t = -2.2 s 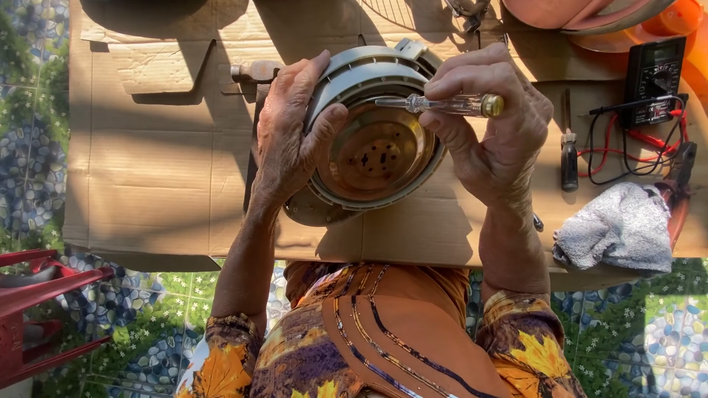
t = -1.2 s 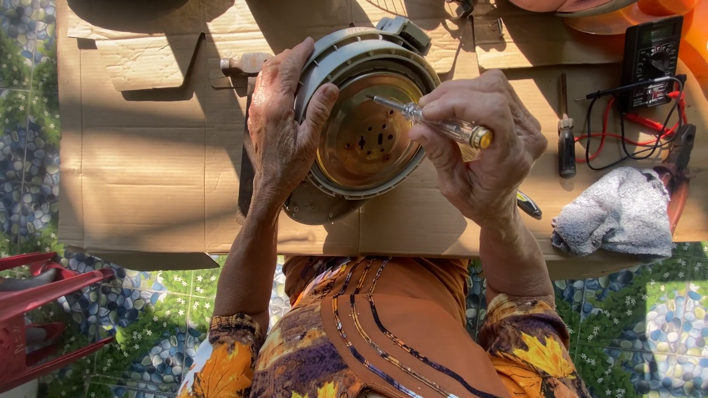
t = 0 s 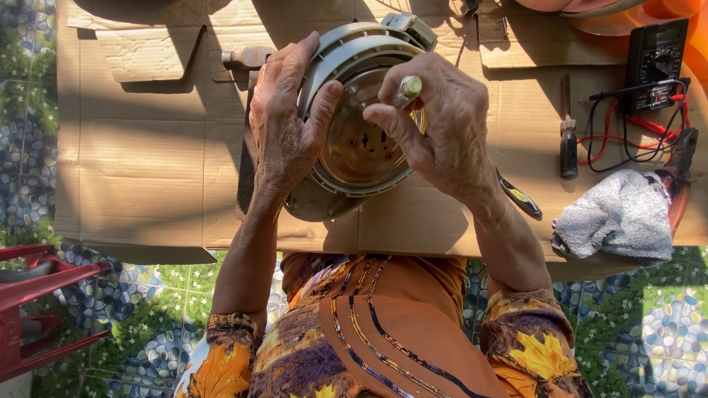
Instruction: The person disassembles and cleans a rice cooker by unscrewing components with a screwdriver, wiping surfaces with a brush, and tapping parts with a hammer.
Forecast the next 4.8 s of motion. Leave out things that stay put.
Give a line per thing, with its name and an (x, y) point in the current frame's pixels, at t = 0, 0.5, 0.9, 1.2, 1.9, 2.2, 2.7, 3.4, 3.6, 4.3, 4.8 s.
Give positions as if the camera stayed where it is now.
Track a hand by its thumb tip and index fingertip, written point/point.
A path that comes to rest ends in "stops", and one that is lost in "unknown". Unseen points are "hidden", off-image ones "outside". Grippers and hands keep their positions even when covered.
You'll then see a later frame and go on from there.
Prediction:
grey rice cooker lid: (363, 113) (371, 109) (372, 107) (376, 108) (380, 108) (386, 109) (396, 109) (397, 105) (397, 105) (390, 108) (391, 109)
clear-handled tester screwdriver: (400, 99) (414, 75) (430, 65) (435, 90) (471, 89) (500, 113) (472, 157) (451, 180) (469, 163) (476, 149) (450, 151)
left hand: (332, 83)/(313, 36) (339, 82)/(315, 26) (336, 84)/(303, 32) (342, 86)/(311, 30) (346, 86)/(316, 30) (357, 90)/(326, 34) (372, 95)/(340, 40) (377, 95)/(344, 36) (378, 95)/(344, 37) (357, 90)/(330, 32) (360, 92)/(333, 33)
right hand: (368, 104)/(386, 94) (388, 66)/(401, 73) (428, 38)/(427, 44) (436, 71)/(435, 77) (480, 69)/(483, 75) (515, 110)/(518, 107) (488, 162)/(506, 153) (471, 191)/(480, 185) (476, 178)/(484, 175) (468, 182)/(471, 168) (435, 184)/(438, 178)

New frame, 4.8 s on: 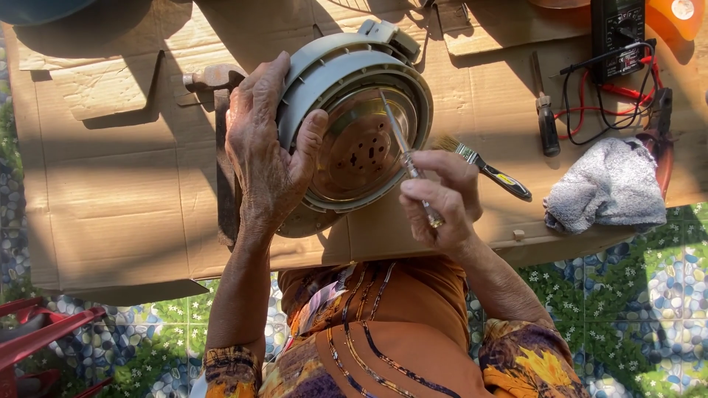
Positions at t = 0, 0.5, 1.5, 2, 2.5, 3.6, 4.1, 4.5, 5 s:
grey rice cooker lid: (352, 124) (343, 120) (353, 122) (346, 123) (345, 127) (376, 152) (381, 153) (380, 137) (357, 143)
clear-handled tester screwdriver: (409, 160) (464, 136) (504, 109) stops
black-handled paintbrush: (482, 167) (482, 167) (448, 148) (407, 122) (427, 137) (546, 112) (541, 119) (522, 129) (489, 145)
left hand: (318, 112)/(283, 58) (304, 98)/(277, 51) (300, 103)/(285, 54) (287, 100)/(277, 53) (309, 125)/(277, 63) (370, 178)/(318, 116) (383, 185)/(323, 120) (385, 170)/(331, 95) (402, 189)/(367, 152)
right hand: (408, 190)/(409, 185) (454, 156)/(452, 141) (450, 185)/(458, 168) (419, 161)/(422, 141) (445, 171)/(449, 157) (567, 125)/(566, 115) (573, 130)/(572, 117) (695, 41)/outside (513, 171)/(513, 156)

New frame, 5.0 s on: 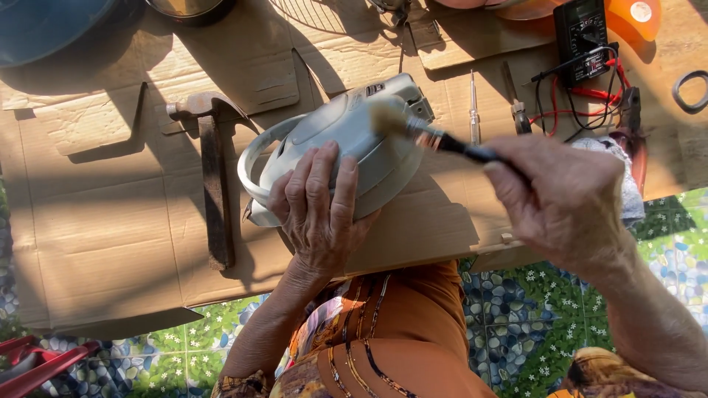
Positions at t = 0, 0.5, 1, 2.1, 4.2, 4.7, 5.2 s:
grey rice cooker lid: (337, 151) (337, 161) (350, 166) (340, 147) (351, 154) (361, 150) (360, 151)
black-handled paintbrush: (448, 142) (494, 123) (445, 195) (339, 198) hidden hidden hidden
left hand: (385, 193)/(348, 159) (373, 216)/(358, 196) (378, 254)/(379, 229) (310, 90)/(300, 94) (220, 55)/(245, 54) (304, 101)/(298, 98) (292, 102)/(293, 98)
right hand: (488, 168)/(487, 154) (524, 149)/(518, 139) (473, 206)/(467, 185) (357, 179)/(356, 185) (255, 91)/(293, 95) unknown

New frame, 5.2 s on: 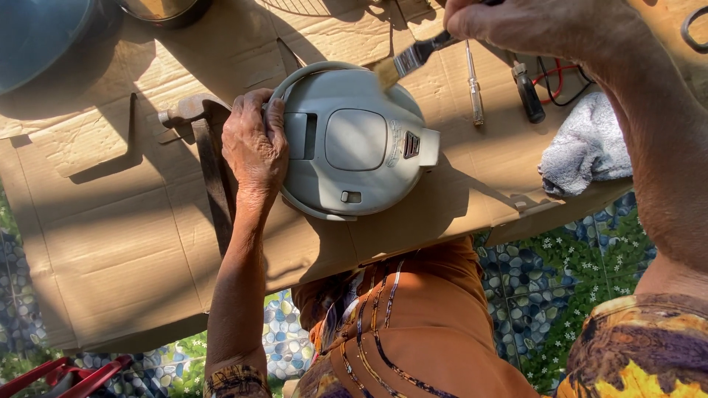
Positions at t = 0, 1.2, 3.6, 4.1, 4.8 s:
grey rice cooker lid: (348, 140) (341, 135) (338, 142) (331, 142) (325, 137)
black-handled paintbrush: hidden (459, 126) (250, 167) (250, 134) (250, 79)
left hand: (273, 99)/(274, 94) (273, 139)/(260, 122) (390, 207)/(406, 188) (409, 222)/(417, 202) (228, 164)/(197, 137)

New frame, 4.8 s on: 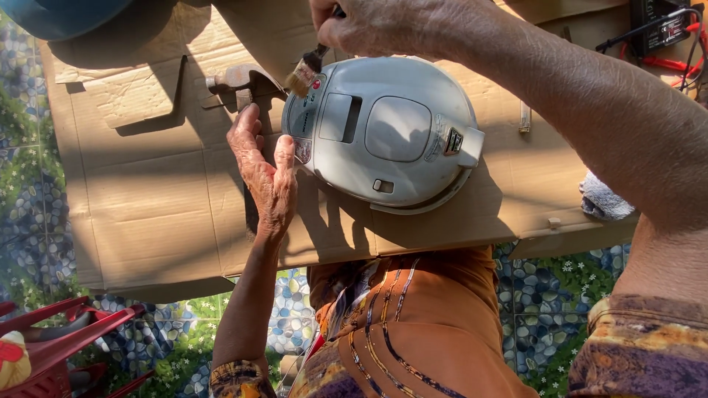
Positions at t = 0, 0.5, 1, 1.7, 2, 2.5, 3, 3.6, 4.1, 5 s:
grey rice cooker lid: (382, 133) (382, 133) (382, 133) (382, 133) (382, 133) (385, 120) (268, 79) (252, 73) (266, 83) (271, 91)
black-handled paintbrush: (315, 57) (559, 82) (537, 102) (491, 103) stops
rusty claw hammer: (246, 149) (255, 141) (215, 150) (562, 166) (571, 181) (504, 162) (389, 83) (399, 86) (393, 118) (394, 130)
left hand: (283, 140)/(257, 110) (267, 163)/(240, 137) (236, 168)/(208, 139) (494, 227)/(499, 188) (400, 169)/(377, 123) (306, 102)/(280, 89) (185, 106)/(153, 94) (138, 53)/(146, 71) (157, 102)/(161, 99) (181, 151)/(185, 137)
right hand: (345, 36)/(341, 52) (592, 94)/(588, 84) (559, 125)/(557, 111) (496, 195)/(486, 164) (536, 191)/(532, 176) (491, 152)/(483, 144) (379, 68)/(370, 50) (388, 92)/(383, 86) (378, 163)/(365, 160) (385, 158)/(376, 161)

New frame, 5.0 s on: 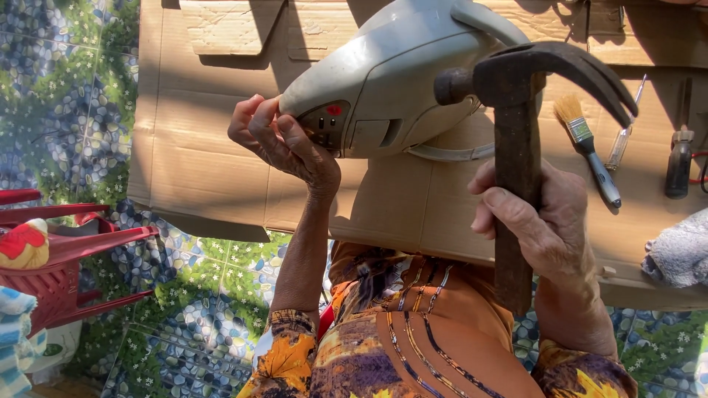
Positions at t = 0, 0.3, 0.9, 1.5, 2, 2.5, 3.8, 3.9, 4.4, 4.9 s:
grey rice cooker lid: (393, 86) (401, 83) (399, 92) (400, 81) (406, 67) (407, 41) (430, 84) (434, 81) (442, 81) (428, 42)
rusty claw hammer: (517, 166) (610, 160) (507, 131) (551, 82) (542, 109) (489, 113) (523, 132) (535, 128) (551, 117) (581, 170)
left hand: (282, 120)/(286, 106) (282, 119)/(286, 104) (289, 121)/(292, 100) (284, 122)/(287, 97) (308, 80)/(289, 28) (440, 135)/(438, 104) (404, 109)/(392, 54) (409, 110)/(397, 53) (412, 104)/(396, 53) (381, 33)/outside
right hand: (491, 190)/(475, 187) (561, 199)/(542, 176) (480, 141)/(469, 138) (532, 32)/(539, 23) (505, 121)/(504, 111) (454, 142)/(453, 134) (489, 155)/(492, 150) (498, 156)/(499, 138) (524, 131)/(530, 130) (547, 168)/(553, 166)

